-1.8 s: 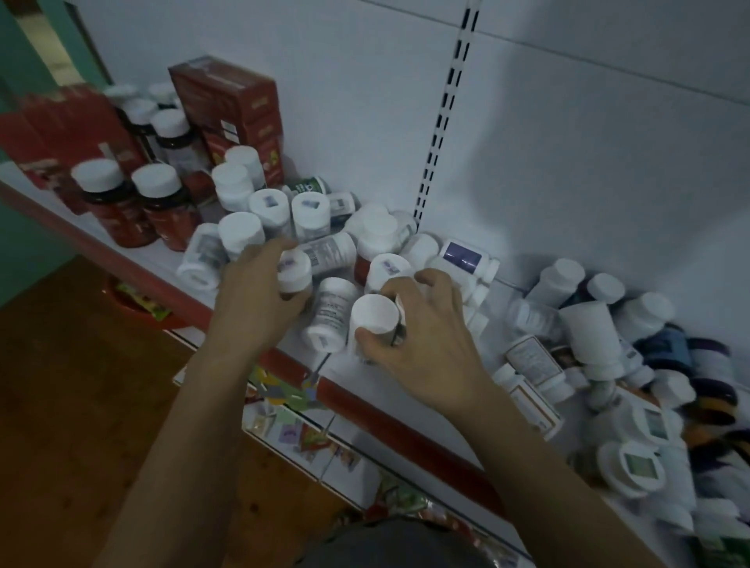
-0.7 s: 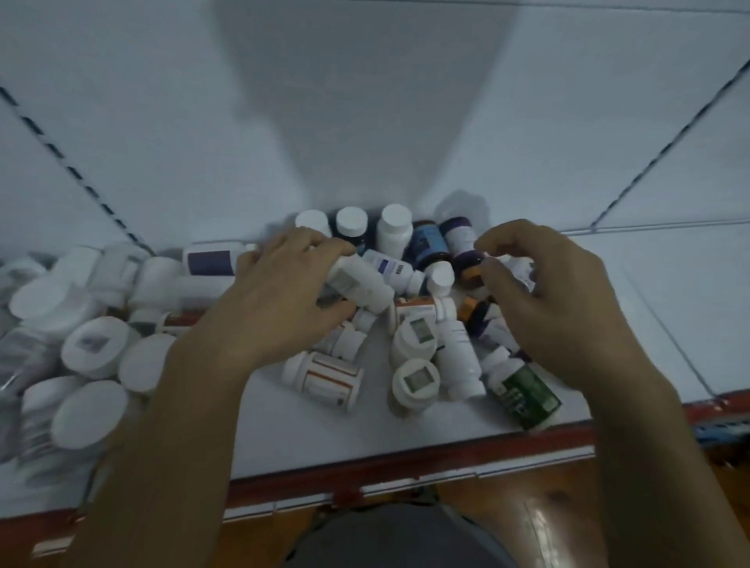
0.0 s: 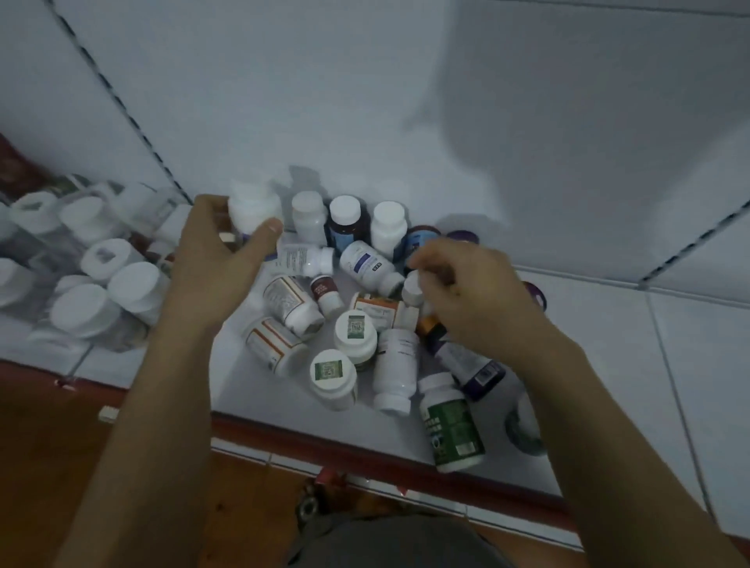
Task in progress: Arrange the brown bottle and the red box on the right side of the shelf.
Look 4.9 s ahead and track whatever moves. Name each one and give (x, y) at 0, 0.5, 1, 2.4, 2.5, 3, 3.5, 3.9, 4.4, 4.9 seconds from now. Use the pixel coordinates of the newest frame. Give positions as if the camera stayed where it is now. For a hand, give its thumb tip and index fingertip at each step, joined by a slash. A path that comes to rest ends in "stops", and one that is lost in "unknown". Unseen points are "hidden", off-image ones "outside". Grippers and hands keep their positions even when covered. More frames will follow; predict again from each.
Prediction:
large white bottle with blue label: (254, 213) (225, 274) (256, 268) hidden hidden hidden hidden (253, 281) stops
small white-capped bottle with brown label: (327, 294) (317, 295) (425, 238) outside outside outside outside hidden hidden hidden
dark bottle with orange cap: (507, 310) (507, 310) (507, 310) (507, 310) (507, 310) (512, 313) (516, 316) (521, 319) (601, 282) (645, 269)
dark bottle with orange cap: (459, 263) (459, 263) (459, 263) (459, 263) (459, 263) (459, 263) (459, 263) (459, 263) (462, 284) (578, 264)
left hand: (274, 220)/(244, 209) (238, 295)/(210, 247) (286, 281)/(266, 227) outside outside outside outside/(740, 315) (547, 383)/(500, 334) (449, 294)/(490, 274) (596, 249)/(578, 236)
right hand: (423, 272)/(409, 267) (335, 297)/(310, 297) (419, 241)/(427, 219) outside outside outside outside (528, 322)/(502, 287) (569, 311)/(605, 274) (622, 290)/(673, 253)

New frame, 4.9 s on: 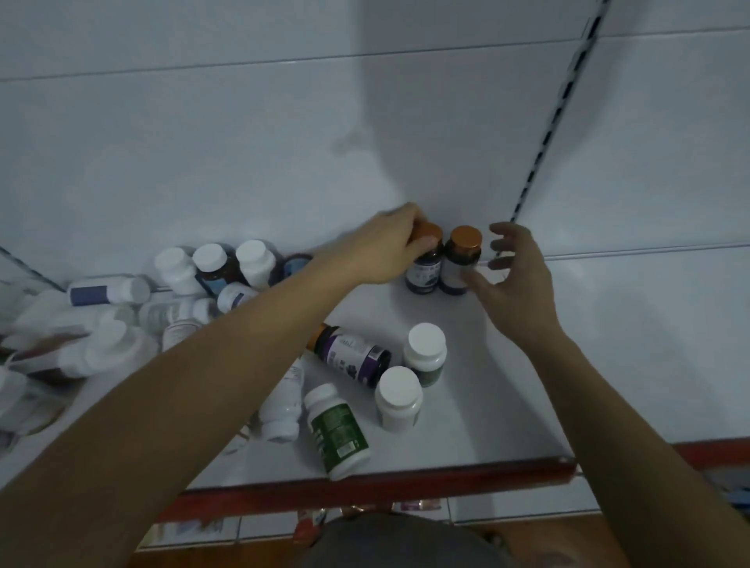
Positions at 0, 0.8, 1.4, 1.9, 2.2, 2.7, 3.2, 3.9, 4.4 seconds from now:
dark bottle with orange cap: (424, 258) (428, 236) stops
dark bottle with orange cap: (350, 354) (418, 281) (415, 274) stops
white-capped bottle with green label: (424, 354) (438, 340) (454, 286) stops
white-capped bottle with green label: (398, 397) (398, 397) (398, 397) (335, 308) (341, 294) stops
dark bottle with blue label: (293, 267) (293, 267) (293, 267) (293, 267) (304, 282) (318, 245) (343, 253) (343, 253) hidden
tall white bottle: (282, 404) (282, 404) (282, 404) (282, 404) (282, 404) (324, 375) (363, 326) (362, 334) (362, 334)
white bottle with blue stripe: (237, 299) (237, 299) (237, 299) (237, 299) (237, 299) (237, 299) (237, 299) (238, 314) (230, 286)
white bottle with orange-striped label: (181, 353) (181, 353) (181, 353) (181, 353) (181, 353) (181, 353) (181, 353) (185, 364) (212, 335)
left hand: (433, 242)/(423, 234) (422, 287)/(416, 269) (281, 323)/(280, 289) (294, 394)/(273, 331) (313, 382)/(281, 321) (304, 413)/(336, 353) (365, 337)/(362, 304) (196, 392)/(191, 341) (212, 314)/(207, 318)
right hand: (464, 271)/(492, 231) (415, 320)/(423, 299) (348, 395)/(338, 340) (313, 306)/(308, 283) (309, 313)/(287, 296) (305, 235)/(304, 224) (356, 237)/(344, 198) (258, 307)/(258, 293) (234, 287)/(219, 264)

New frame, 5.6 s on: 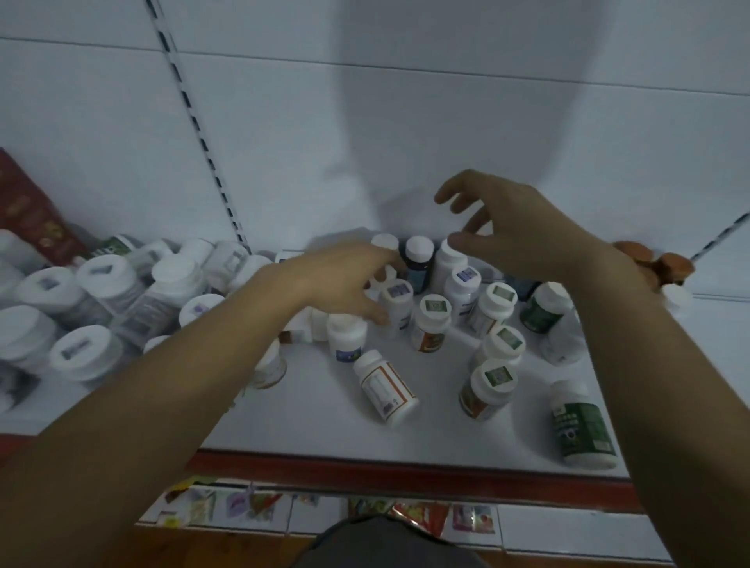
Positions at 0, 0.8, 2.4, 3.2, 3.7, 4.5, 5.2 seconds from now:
white jar with printed label: hidden (136, 320) (136, 320) (136, 320) (136, 320) (154, 297) (170, 294)
small white bottle with blue and red label: hidden hidden hidden (179, 264) (159, 260) hidden hidden
left hand: (389, 317)/(398, 272) (314, 343)/(323, 318) (165, 274)/(190, 257) (160, 266)/(183, 255) (128, 247)/(141, 237) (143, 311)/(169, 276) (79, 272)/(90, 248)
right hand: (449, 235)/(436, 200) (330, 257)/(323, 237) (265, 293)/(239, 276) (225, 279)/(206, 260) (222, 277)/(192, 268) (169, 248)/(155, 246) (149, 277)/(137, 265)

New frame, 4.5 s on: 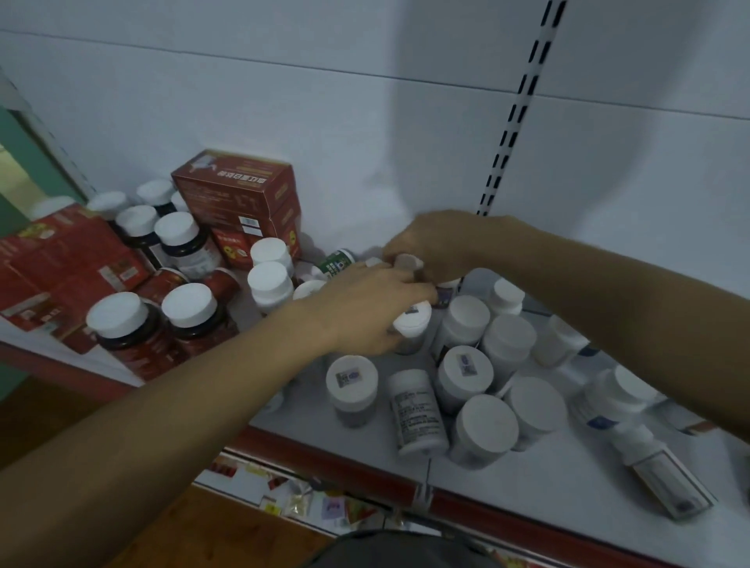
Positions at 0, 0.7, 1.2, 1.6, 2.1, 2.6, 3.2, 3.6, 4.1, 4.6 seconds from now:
white bottle with orange-striped label: (664, 473) (664, 473) (664, 473) (664, 473) (664, 473) (664, 473) (685, 479) (674, 449) outside hidden
white bottle with green lettered label: (335, 263) (335, 264) (337, 264) (340, 241) (648, 347) outside outside outside outside hidden
white bottle with purple picture label: hidden hidden (376, 261) (395, 251) outside outside outside outside stops
left hand: (403, 337)/(428, 306) (326, 284)/(334, 262) (325, 282)/(332, 234) (338, 224)/(342, 207) (691, 316)/(694, 291) outside outside/(663, 411) (696, 478)/(681, 424) (726, 468)/(715, 402) (410, 349)/(412, 330)
right hand: (411, 273)/(404, 270) (373, 296)/(361, 281) (386, 284)/(367, 245) (406, 250)/(392, 223) outside outside outside outside/(749, 401) outside (487, 280)/(468, 265)

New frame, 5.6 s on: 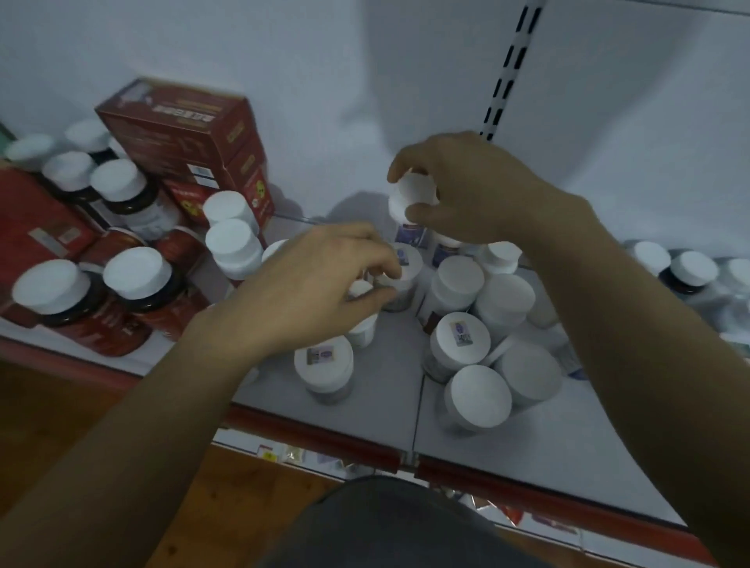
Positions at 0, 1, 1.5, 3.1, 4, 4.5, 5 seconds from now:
small white bottle with blue and red label: (411, 208) (657, 397) hidden hidden hidden hidden hidden
brown jar with white cap and red label: (77, 307) (77, 307) (77, 307) (77, 307) (77, 307) (77, 307) (144, 355)
brown jar with white cap and red label: (155, 292) (155, 292) (155, 292) (236, 269) hidden hidden hidden
small red box with yellow cartoon: hidden hidden outside outside outside (75, 231) (157, 248)
small red box: hidden hidden outside outside outside (44, 248) (120, 259)
small red box with barcode: hidden hidden hidden outside outside outside (80, 297)
flat dark red box: hidden hidden hidden (35, 295) (35, 295) (50, 313) (73, 328)
large dark red box: (182, 131) (182, 131) (182, 131) (182, 131) (182, 131) (154, 127) (188, 139)
dark brown bottle with white cap: hidden hidden hidden outside outside outside (11, 206)
dark brown bottle with white cap: hidden hidden hidden (40, 152) (40, 152) (82, 173) (134, 186)
dark brown bottle with white cap: hidden hidden hidden (135, 146) (135, 146) (149, 149) (161, 153)
dark brown bottle with white cap: hidden hidden hidden hidden outside outside (65, 215)
left hand: (395, 290)/(397, 276) (605, 331)/(580, 291) (359, 314)/(333, 283) (67, 274)/(102, 277) outside outside/(29, 170) (84, 230)/(95, 196)
right hand: (409, 209)/(391, 175) (644, 410)/(621, 358) (454, 319)/(434, 286) (184, 258)/(141, 243) outside (38, 274)/(38, 194) (129, 285)/(126, 189)

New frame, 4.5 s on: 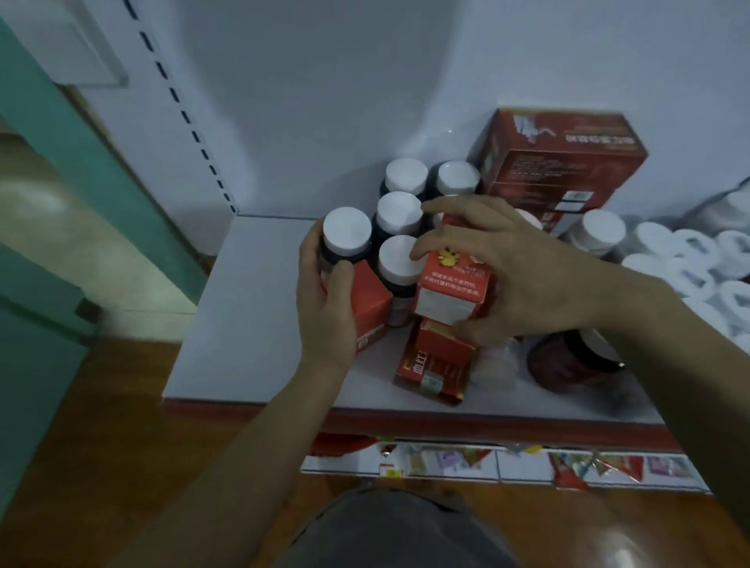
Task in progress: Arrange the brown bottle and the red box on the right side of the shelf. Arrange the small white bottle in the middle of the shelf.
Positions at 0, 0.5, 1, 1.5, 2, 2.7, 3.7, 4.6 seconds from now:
brown jar with white cap and red label: (572, 357) (674, 392) outside outside outside outside outside hidden
small red box with yellow cartoon: (455, 281) (547, 284) (644, 288) (677, 272) (700, 243) outside hidden hidden
small red box: (367, 305) (466, 302) (581, 313) (616, 333) (586, 327) (634, 337) hidden hidden
small red box with barcode: (445, 341) (547, 348) (669, 363) (714, 370) hidden hidden hidden hidden
flat dark red box: (431, 372) (518, 383) (700, 422) outside outside outside hidden hidden
large dark red box: (560, 158) (639, 166) (747, 177) outside outside outside hidden hidden
dark brown bottle with white cap: (346, 240) (460, 265) (598, 294) (646, 316) (646, 316) (646, 316) hidden hidden
dark brown bottle with white cap: (404, 182) (421, 191) (452, 214) (452, 214) (421, 194) (490, 205) hidden hidden
dark brown bottle with white cap: (398, 218) (460, 223) (495, 235) (498, 248) (459, 239) (506, 245) hidden hidden
dark brown bottle with white cap: (456, 182) (472, 185) (497, 191) (497, 191) (482, 187) (604, 205) hidden hidden
dark brown bottle with white cap: (401, 272) (524, 266) (665, 282) (726, 286) (726, 286) (726, 286) hidden hidden
left hand: (345, 260)/(330, 224) (449, 278)/(410, 241) (556, 295)/(493, 255) (496, 275)/(450, 246) (438, 216)/(408, 197) (483, 253)/(442, 233) outside outside
right hand: (455, 333)/(414, 247) (552, 327)/(532, 228) (663, 333)/(638, 242) (684, 344)/(683, 219) (581, 330)/(595, 284) (635, 338)/(665, 282) outside outside

